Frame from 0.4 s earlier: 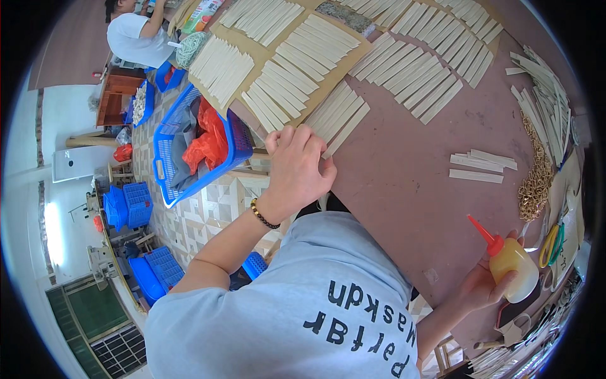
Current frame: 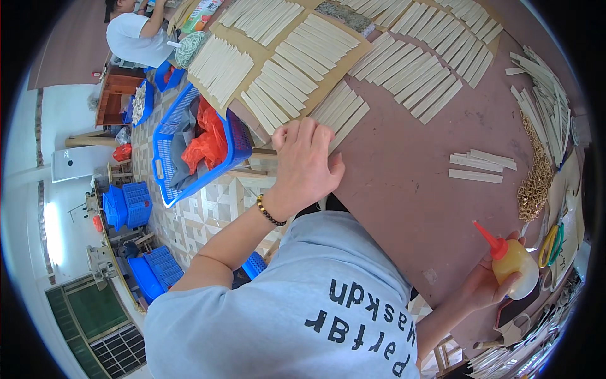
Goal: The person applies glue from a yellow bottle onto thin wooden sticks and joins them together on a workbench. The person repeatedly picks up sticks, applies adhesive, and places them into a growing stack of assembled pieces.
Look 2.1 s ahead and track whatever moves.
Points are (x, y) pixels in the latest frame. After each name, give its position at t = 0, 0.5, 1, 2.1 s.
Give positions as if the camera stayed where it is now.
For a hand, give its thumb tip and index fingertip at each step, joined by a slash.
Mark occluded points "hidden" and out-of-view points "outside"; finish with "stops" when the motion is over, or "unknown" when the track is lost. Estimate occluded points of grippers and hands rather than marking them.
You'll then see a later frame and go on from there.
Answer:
yellow glue bottle with red nozzle: (513, 265) (512, 269) (511, 278) (509, 263)
thin flat pale stick: (475, 176) (475, 176) (470, 178) (437, 213)
left hand: (332, 155)/(329, 137) (340, 145)/(339, 127) (445, 191)/(452, 183) (400, 229)/(414, 223)
right hand: (519, 276)/(523, 247) (517, 280)/(521, 248) (517, 289)/(522, 263) (507, 259)/(524, 244)

